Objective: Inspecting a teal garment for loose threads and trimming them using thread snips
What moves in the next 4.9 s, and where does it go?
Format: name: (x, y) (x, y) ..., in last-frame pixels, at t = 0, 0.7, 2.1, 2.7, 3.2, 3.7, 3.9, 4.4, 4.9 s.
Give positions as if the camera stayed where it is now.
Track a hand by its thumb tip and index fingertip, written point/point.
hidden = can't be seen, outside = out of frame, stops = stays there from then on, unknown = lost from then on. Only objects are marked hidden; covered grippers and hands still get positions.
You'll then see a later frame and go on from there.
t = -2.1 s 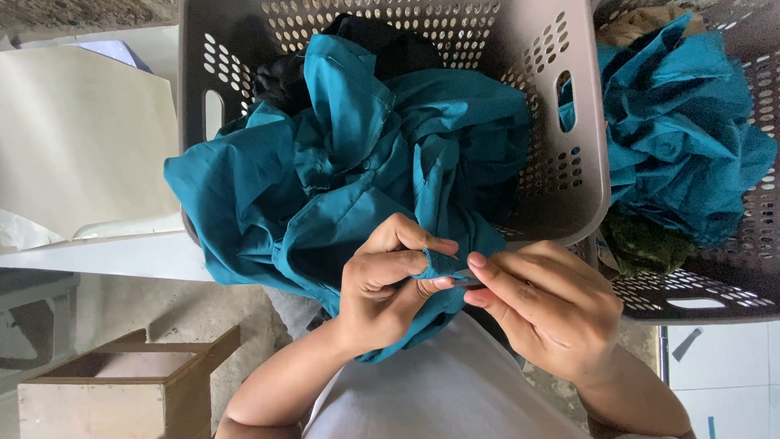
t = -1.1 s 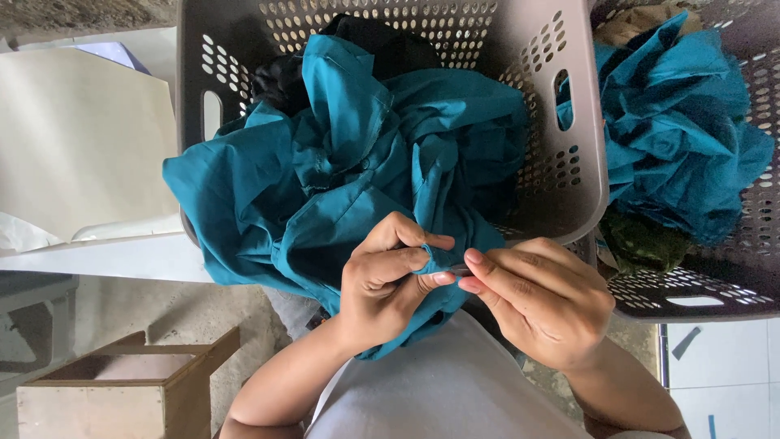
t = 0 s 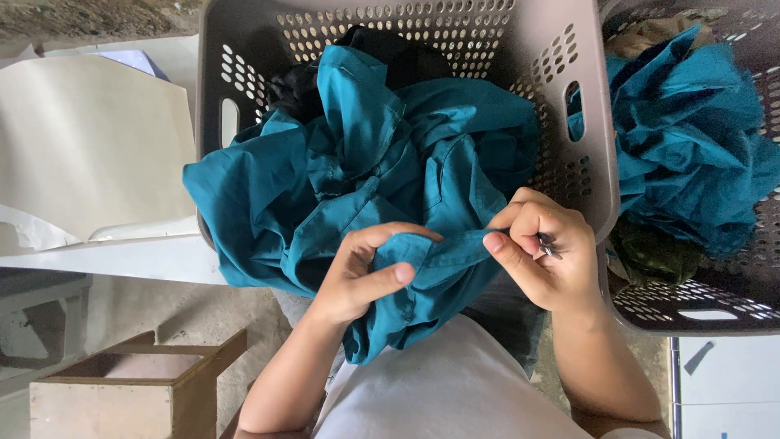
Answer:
teal button-up shirt: (372, 205) (370, 206) (366, 208) (357, 215) (354, 213) stops
black thread snips: (547, 245) (522, 238) (491, 249) (626, 229) (599, 203) (583, 187) (578, 181) (570, 181) (530, 212)
left hand: (418, 266)/(434, 240) (398, 255)/(420, 243) (433, 282)/(428, 281) (353, 260)/(343, 280) (347, 267)/(366, 260) (366, 291)/(334, 293) (365, 284)/(396, 263) (372, 282)/(406, 262) (319, 255)/(344, 236)
right hand: (485, 236)/(534, 264) (468, 238)/(507, 252) (438, 284)/(438, 253) (565, 214)/(553, 219) (551, 195)/(540, 200) (539, 175)/(529, 187) (536, 171)/(527, 181) (531, 171)/(522, 181) (487, 222)/(493, 206)

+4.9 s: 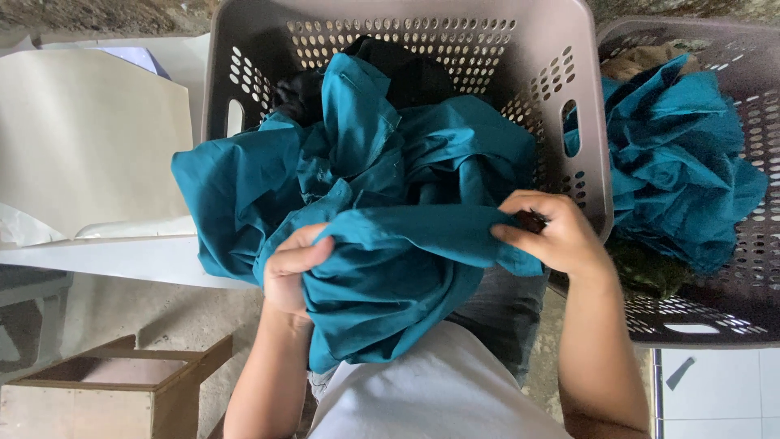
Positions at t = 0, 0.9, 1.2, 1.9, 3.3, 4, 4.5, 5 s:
teal button-up shirt: (360, 210) (381, 210) (390, 206) (372, 202) (366, 200) (370, 205) (364, 194) (370, 193)
black thread snips: (531, 219) (666, 248) (685, 253) (548, 268) (589, 255) (560, 282) (558, 285) (573, 254)
left hand: (323, 254)/(349, 237) (179, 158)/(193, 140) (205, 145)/(206, 149) (447, 271)/(436, 284) (500, 262)/(502, 192) (508, 275)/(513, 283) (412, 201)/(425, 173) (395, 215)/(397, 190)
right hand: (489, 228)/(496, 213) (615, 258)/(632, 262) (642, 247)/(634, 251) (495, 296)/(527, 284) (550, 241)/(534, 244) (520, 272)/(519, 288) (507, 268)/(521, 250) (559, 228)/(542, 234)

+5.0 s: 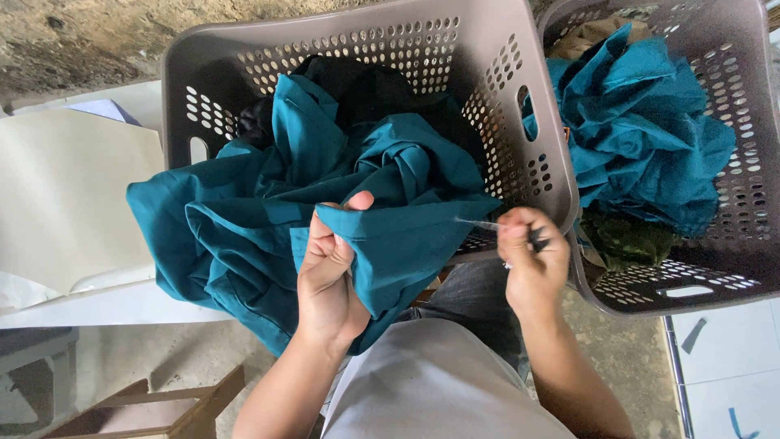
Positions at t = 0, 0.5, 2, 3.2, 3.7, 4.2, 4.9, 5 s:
teal button-up shirt: (317, 213) (317, 219) (299, 225) (300, 223) (303, 221) (304, 224) (291, 234) (291, 239)
black thread snips: (535, 240) (551, 255) (462, 339) (445, 307) (461, 303) (499, 300) (424, 261) (458, 286)
left hand: (345, 231)/(344, 207) (415, 310)/(413, 249) (422, 321)/(417, 305) (418, 305)/(426, 302) (421, 300)/(428, 300) (433, 305)/(427, 297) (359, 291)/(339, 231) (305, 297)/(278, 249)
right hand: (517, 217)/(503, 225) (559, 278)/(533, 237) (450, 353)/(444, 343) (459, 322)/(451, 296) (473, 314)/(468, 290) (467, 284)/(464, 290) (426, 273)/(408, 244) (424, 318)/(420, 277)

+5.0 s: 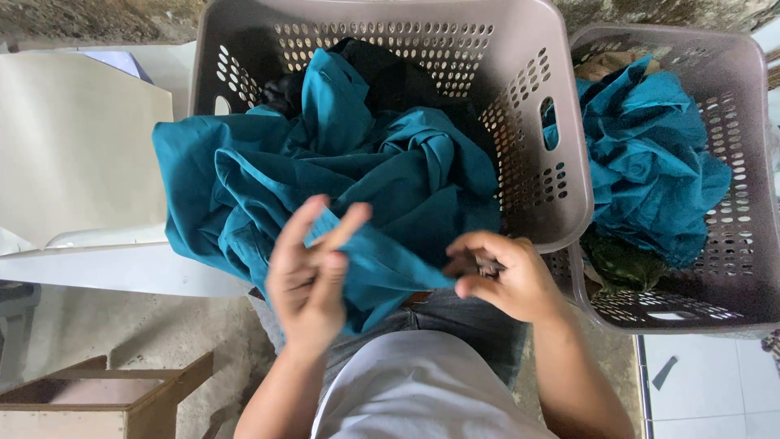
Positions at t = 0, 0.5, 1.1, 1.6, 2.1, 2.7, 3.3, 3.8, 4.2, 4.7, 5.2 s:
teal button-up shirt: (329, 193) (336, 199) (340, 197) (343, 205) (342, 208) (341, 215) (351, 218) (356, 217) (357, 227) (349, 218) (349, 217)
black thread snips: (485, 265) (480, 260) (453, 345) (480, 326) (504, 309) (491, 323) (533, 310) (524, 335) (528, 324) (534, 311) (540, 298)
left hand: (340, 250)/(319, 198) (232, 356)/(211, 333) (425, 337)/(405, 317) (395, 359)/(399, 344) (378, 350)/(390, 345) (454, 333)/(455, 317) (437, 317)/(445, 312) (435, 337)/(445, 330) (426, 343)/(434, 336) (418, 345)/(422, 337) (415, 351)/(401, 359)
right hand: (448, 292)/(446, 254) (448, 260)/(453, 243) (450, 341)/(443, 335) (463, 298)/(459, 295) (517, 291)/(504, 287) (497, 298)/(490, 301) (507, 298)/(510, 306) (494, 321)/(494, 337) (484, 322)/(483, 317) (492, 316)/(487, 322) (521, 288)/(525, 271)

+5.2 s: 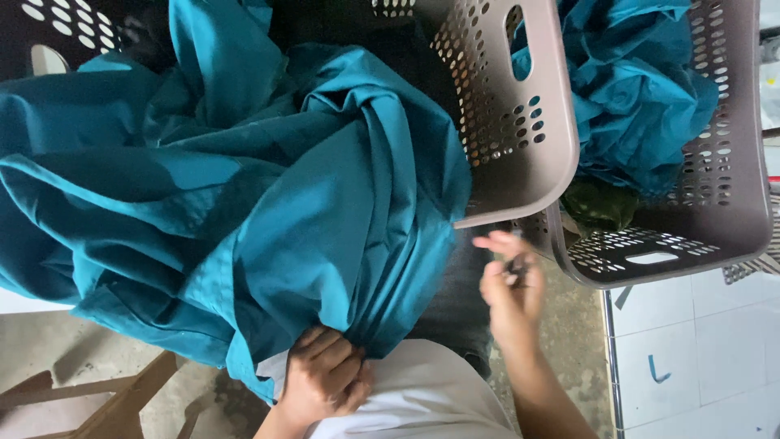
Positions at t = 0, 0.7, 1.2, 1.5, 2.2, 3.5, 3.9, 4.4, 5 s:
teal button-up shirt: (262, 201) (229, 211) (234, 215) (269, 225) (263, 232) (238, 241) (271, 219) (237, 240) (282, 236)
black thread snips: (513, 272) (419, 361) (470, 277) hidden hidden hidden hidden hidden (676, 171)
left hand: (369, 361)/(354, 370) (398, 338)/(374, 307) (273, 370)/(265, 346) (239, 384)/(234, 362) (249, 281)/(237, 269) outside (24, 351)/outside (127, 255)/(109, 220) outside
right hand: (490, 262)/(494, 240) (395, 372)/(406, 371) (441, 269)/(454, 280) (557, 265)/(564, 227) (584, 238)/(563, 197) (635, 220)/(614, 179) (623, 224)/(642, 236) (508, 237)/(503, 234) (663, 158)/(663, 144)

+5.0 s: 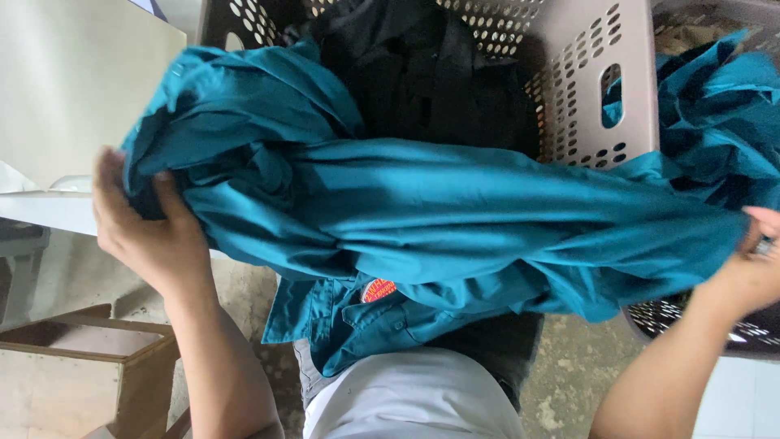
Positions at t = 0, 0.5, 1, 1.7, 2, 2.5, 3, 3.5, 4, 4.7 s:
teal button-up shirt: (378, 213) (400, 199) (405, 197) (417, 196) (407, 201) (408, 189) (392, 181) stops
black thread snips: (763, 246) (609, 302) (660, 187) (776, 319) (732, 302) (709, 300) (681, 308) (560, 328) (600, 301) (529, 285)
left hand: (151, 175)/(99, 161) (386, 228)/(390, 216) (392, 106)/(364, 120) (289, 36)/(272, 49) (394, 94)/(372, 65) (508, 233)/(507, 226) (500, 273)/(499, 294) (503, 279)/(513, 292) (496, 274)/(504, 290) (502, 278)/(513, 279)
right hand: (749, 231)/(751, 217) (574, 279)/(601, 258) (634, 162)/(661, 154) (764, 289)/(756, 279) (724, 270)/(710, 281) (705, 268)/(686, 298) (632, 286)/(649, 267) (538, 277)/(530, 275) (588, 307)/(584, 269) (529, 293)/(539, 277)

